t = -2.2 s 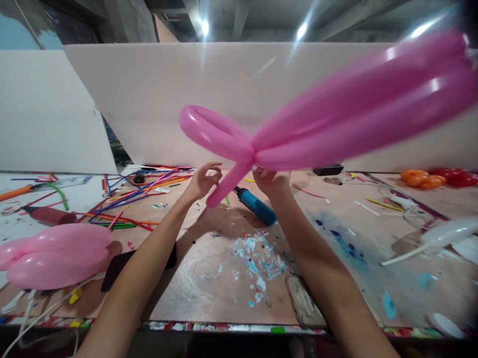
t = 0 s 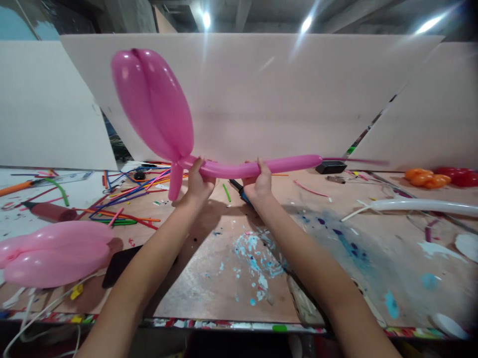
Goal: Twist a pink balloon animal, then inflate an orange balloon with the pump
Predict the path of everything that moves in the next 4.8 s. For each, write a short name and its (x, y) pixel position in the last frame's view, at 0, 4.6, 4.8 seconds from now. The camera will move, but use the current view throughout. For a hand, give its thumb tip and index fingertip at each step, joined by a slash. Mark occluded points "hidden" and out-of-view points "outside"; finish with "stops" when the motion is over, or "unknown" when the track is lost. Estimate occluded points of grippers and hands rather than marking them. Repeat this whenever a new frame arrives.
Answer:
pink twisted balloon animal: (181, 155) (231, 158) (230, 161)
left hand: (205, 157)/(203, 159) (229, 162)/(227, 160) (227, 163)/(228, 164)
right hand: (258, 157)/(258, 161) (234, 164)/(235, 162) (236, 166)/(238, 166)

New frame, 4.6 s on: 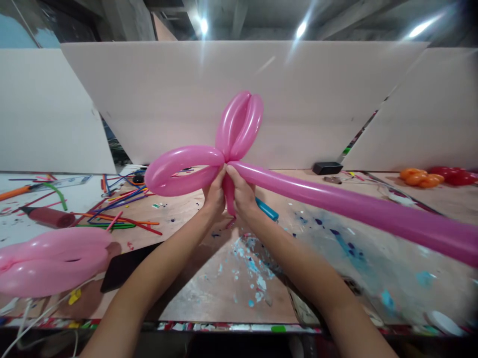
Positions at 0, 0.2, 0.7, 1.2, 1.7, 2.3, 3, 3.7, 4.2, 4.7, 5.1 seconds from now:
pink twisted balloon animal: (228, 161) (227, 163) (221, 168) (226, 168) (232, 159) (227, 157) (226, 155) (182, 167) (178, 164) (190, 157) (190, 155)
left hand: (226, 165)/(224, 163) (224, 166)/(225, 167) (218, 164)/(222, 167) (217, 160)/(223, 166) (235, 173)/(232, 168) (231, 168)/(229, 168) (229, 163)/(227, 167) (199, 161)/(198, 163) (194, 160)/(191, 163) (206, 159)/(203, 163) (207, 160)/(204, 163)
right hand: (231, 166)/(232, 164) (233, 168)/(235, 168) (227, 173)/(229, 167) (238, 162)/(241, 164) (250, 155)/(244, 160) (250, 152)/(241, 158) (259, 152)/(245, 160) (238, 164)/(238, 168) (261, 155)/(261, 161) (248, 154)/(248, 166) (237, 159)/(238, 172)

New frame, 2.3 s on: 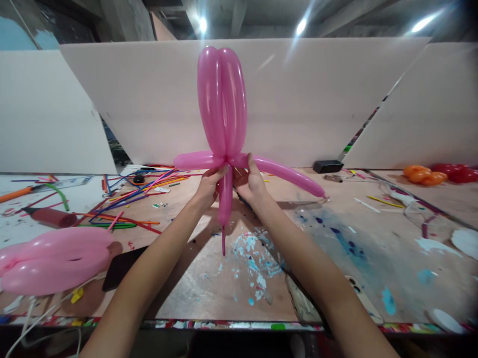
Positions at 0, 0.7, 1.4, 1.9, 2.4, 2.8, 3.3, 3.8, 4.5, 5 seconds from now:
pink twisted balloon animal: (226, 156) (224, 154) (181, 166) (177, 164) (189, 157) (189, 154) (178, 163) (176, 162) (186, 142) (197, 156)
left hand: (229, 167)/(228, 167) (227, 162)/(226, 167) (198, 160)/(197, 163) (193, 159)/(190, 162) (205, 159)/(202, 163) (206, 159)/(203, 163) (192, 155)/(188, 161) (204, 157)/(197, 160) (219, 163)/(213, 159) (175, 168)/(208, 167)
right hand: (249, 151)/(240, 157) (258, 150)/(244, 159) (237, 164)/(237, 167) (260, 154)/(260, 160) (246, 154)/(247, 165) (236, 158)/(237, 171) (263, 149)/(264, 149) (241, 162)/(253, 148) (220, 180)/(217, 155) (231, 169)/(228, 152)

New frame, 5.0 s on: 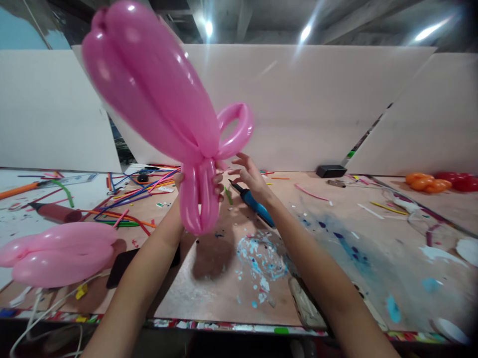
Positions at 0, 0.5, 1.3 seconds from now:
pink twisted balloon animal: (205, 157) (222, 174) (246, 201)
left hand: (184, 168)/(215, 168) (200, 184)/(220, 191) (217, 205)/(234, 209)
right hand: (239, 171)/(235, 154) (255, 156)/(260, 150) (248, 186)/(240, 175)

